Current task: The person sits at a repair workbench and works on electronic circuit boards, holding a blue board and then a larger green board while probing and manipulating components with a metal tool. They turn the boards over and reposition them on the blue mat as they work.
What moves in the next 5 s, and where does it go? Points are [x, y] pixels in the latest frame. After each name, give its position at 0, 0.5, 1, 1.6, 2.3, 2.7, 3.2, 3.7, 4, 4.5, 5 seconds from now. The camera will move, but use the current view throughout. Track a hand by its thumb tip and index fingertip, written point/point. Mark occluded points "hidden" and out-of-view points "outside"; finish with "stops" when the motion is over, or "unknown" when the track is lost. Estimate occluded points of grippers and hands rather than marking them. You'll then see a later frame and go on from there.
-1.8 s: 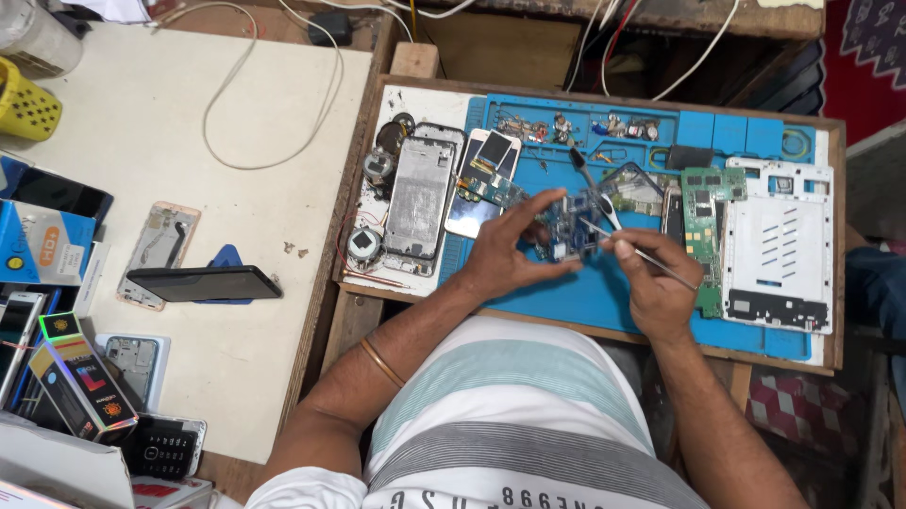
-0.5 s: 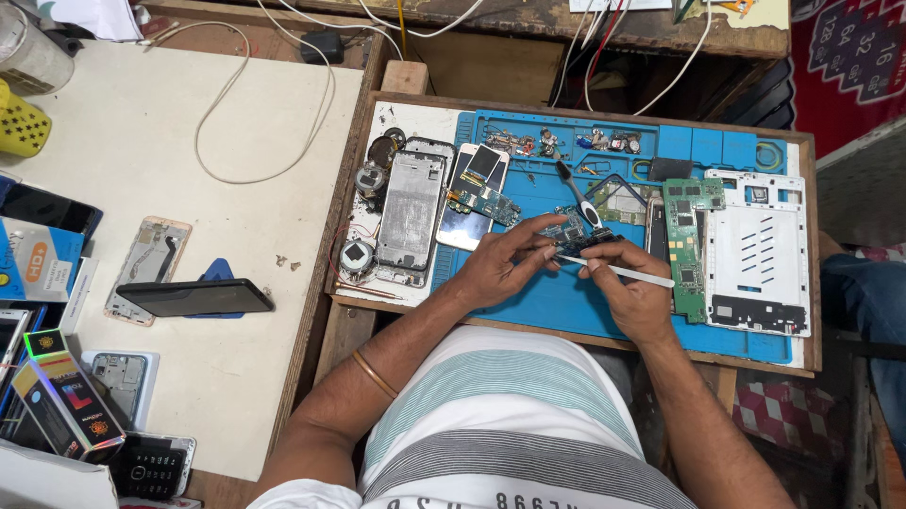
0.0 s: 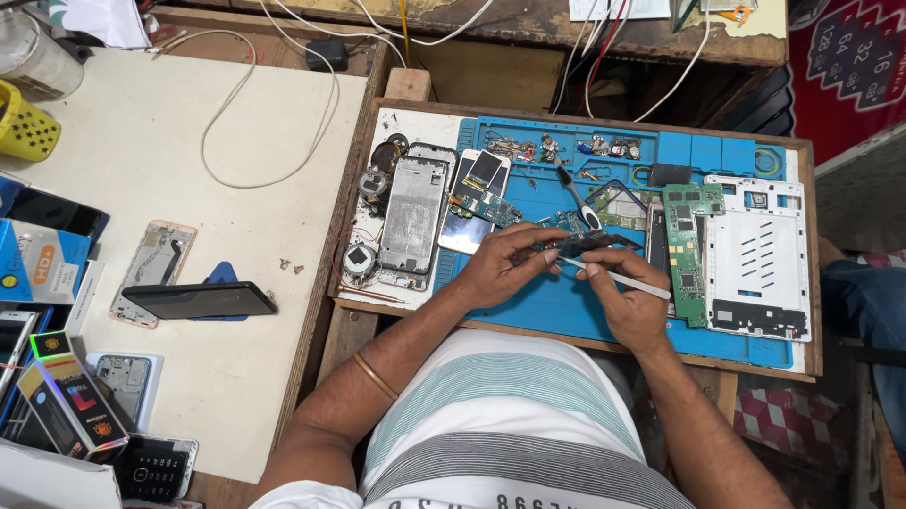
blue L-shaped circuit board: [569, 246] [552, 192] [553, 237] [569, 250] [571, 235] [565, 244] [568, 249] [564, 258] stops
metal tweezers: [619, 279] [618, 252] [608, 297] [623, 301] [638, 299] [647, 297] [649, 300] [624, 306] [617, 303] [623, 317] [617, 312]
left hand: [551, 257]/[565, 236] [529, 205]/[528, 198] [532, 261]/[543, 231] [546, 273]/[554, 243] [547, 254]/[553, 239] [562, 278]/[572, 267] [568, 291]/[573, 286] [571, 303]/[572, 290] [570, 309]/[573, 291] stops
right hand: [591, 267]/[585, 258] [597, 239]/[595, 226] [586, 286]/[583, 273] [595, 290]/[589, 281] [613, 286]/[607, 275] [620, 282]/[617, 270] [630, 284]/[625, 268] [601, 296]/[604, 288] [598, 296]/[597, 285] [596, 304]/[595, 298] [598, 301]/[597, 295]

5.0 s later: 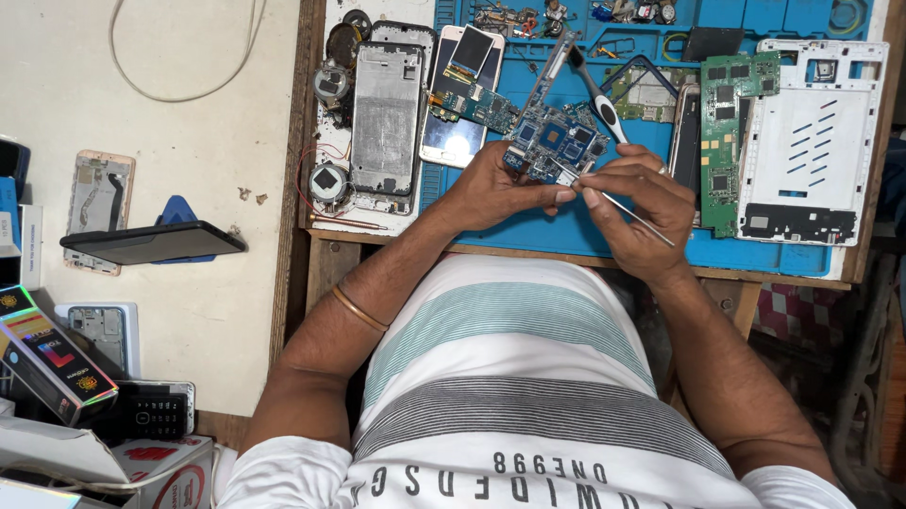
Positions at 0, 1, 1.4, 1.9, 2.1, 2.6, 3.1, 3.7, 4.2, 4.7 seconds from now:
blue L-shaped circuit board: [555, 140] [538, 116] [545, 123] [572, 155] [572, 155] [571, 146] [561, 132] [561, 133] [557, 129] [562, 141]
metal tweezers: [613, 202] [636, 178] [637, 180] [603, 194] [605, 195] [631, 185] [657, 189] [651, 193] [682, 184] [648, 183]
left hand: [562, 199]/[567, 181] [542, 176]/[548, 139] [554, 180]/[540, 89] [564, 212]/[574, 123] [564, 214]/[576, 130] [567, 203]/[575, 127] [564, 185]/[555, 104] [560, 174]/[559, 110] [558, 172]/[547, 99] [557, 189]/[554, 106]
right hand: [591, 190]/[589, 182] [611, 168]/[615, 159] [613, 170]/[620, 160] [580, 191]/[584, 177] [582, 191]/[586, 177] [599, 178]/[597, 168] [619, 179]/[621, 170] [619, 180]/[613, 170] [652, 156]/[646, 146] [616, 160]/[606, 152]

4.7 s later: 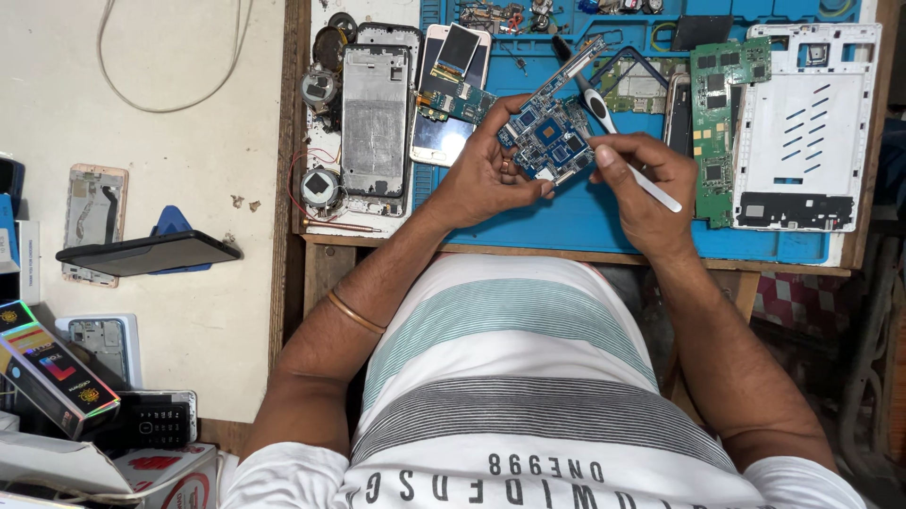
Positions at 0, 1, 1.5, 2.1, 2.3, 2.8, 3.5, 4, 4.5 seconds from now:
blue L-shaped circuit board: [549, 137] [572, 120] [576, 111] [574, 114] [574, 114] [569, 112] [567, 117] [570, 117] [575, 113]
left hand: [546, 185]/[539, 103] [544, 167]/[531, 67] [540, 159]/[533, 70] [537, 161]/[531, 72] [538, 161]/[531, 72] [532, 164]/[525, 72] [535, 167]/[526, 71] [538, 170]/[525, 70] [538, 167]/[531, 77]
right hand: [602, 153]/[593, 146] [599, 160]/[594, 157] [599, 160]/[594, 156] [597, 164]/[590, 160] [595, 164]/[590, 160] [591, 163]/[585, 161] [587, 164]/[580, 164] [592, 162]/[586, 161] [594, 159]/[587, 157]

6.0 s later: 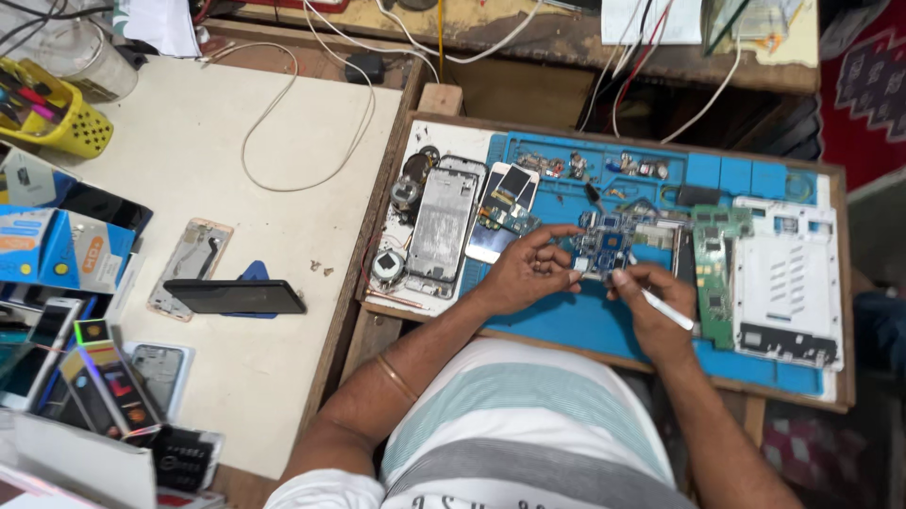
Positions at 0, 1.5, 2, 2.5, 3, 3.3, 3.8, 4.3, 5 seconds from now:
blue L-shaped circuit board: [607, 240] [603, 243] [601, 240] [600, 247] [593, 251] stops
left hand: [573, 277]/[581, 231] [570, 273]/[579, 228] [568, 270]/[576, 223] [580, 295]/[572, 207] [583, 301]/[580, 216] stops

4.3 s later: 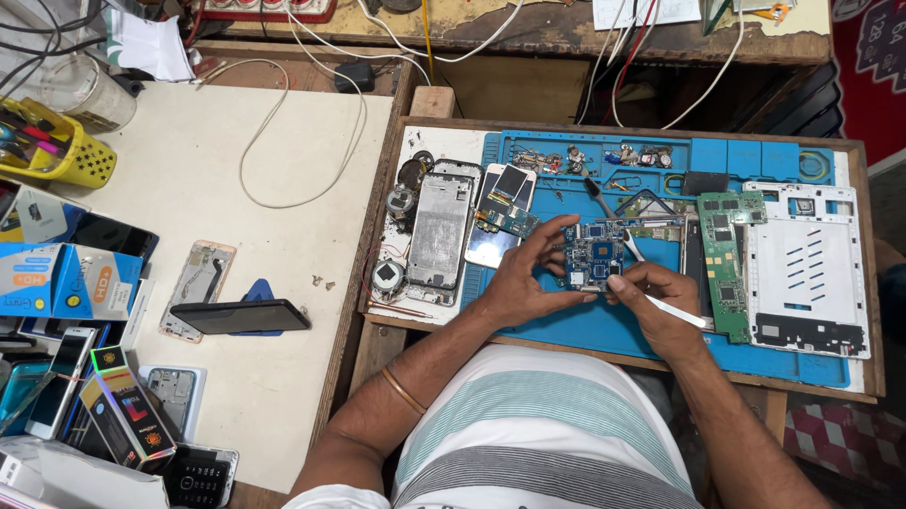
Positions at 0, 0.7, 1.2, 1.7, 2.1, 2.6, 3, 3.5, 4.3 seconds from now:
blue L-shaped circuit board: [596, 253] [595, 253] [594, 252] [607, 263] [610, 273] [607, 272] [606, 275] [610, 277] [596, 261]
metal tweezers: [662, 304] [663, 305] [665, 303] [642, 303] [647, 302] [656, 294] [661, 295] [664, 301] [662, 308]
left hand: [588, 303]/[576, 217] [588, 302]/[575, 217] [591, 307]/[573, 220] [596, 315]/[584, 232] [598, 326]/[597, 243] [595, 325]/[596, 242] [596, 324]/[592, 243] [598, 329]/[595, 248] [593, 306]/[574, 229]
right hand: [616, 285]/[613, 289] [618, 283]/[614, 288] [623, 277]/[615, 285] [621, 296]/[619, 276] [624, 292]/[620, 279] [628, 290]/[625, 271] [635, 287]/[634, 271] [636, 291]/[631, 277] [625, 298]/[627, 294]

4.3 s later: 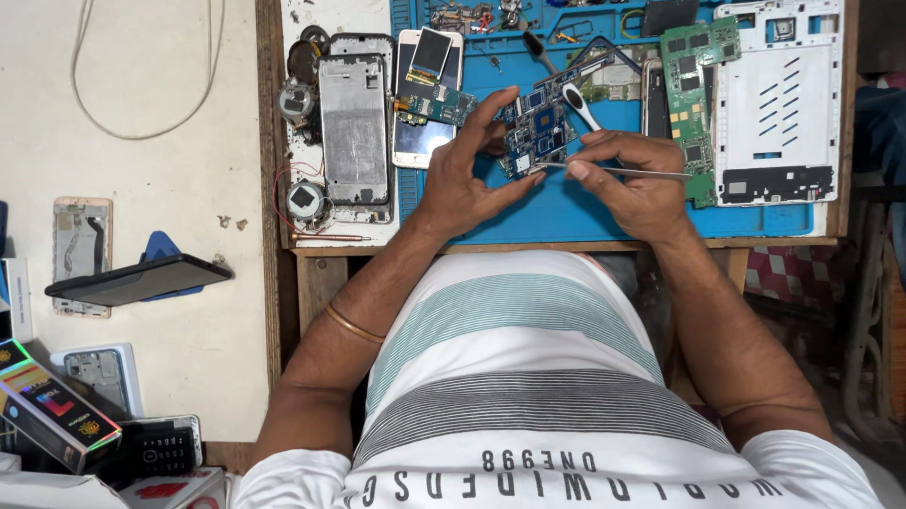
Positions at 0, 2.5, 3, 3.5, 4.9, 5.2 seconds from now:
blue L-shaped circuit board: [539, 127] [543, 142] [549, 135] [567, 116] [546, 105] [562, 125]
metal tweezers: [616, 171] [617, 176] [624, 166] [633, 154] [661, 149] [612, 147]
right hand: [576, 167]/[577, 162] [569, 158]/[561, 179] [581, 140]/[561, 162] [595, 131]/[577, 136] [639, 121]/[618, 90] [607, 137]/[601, 111]

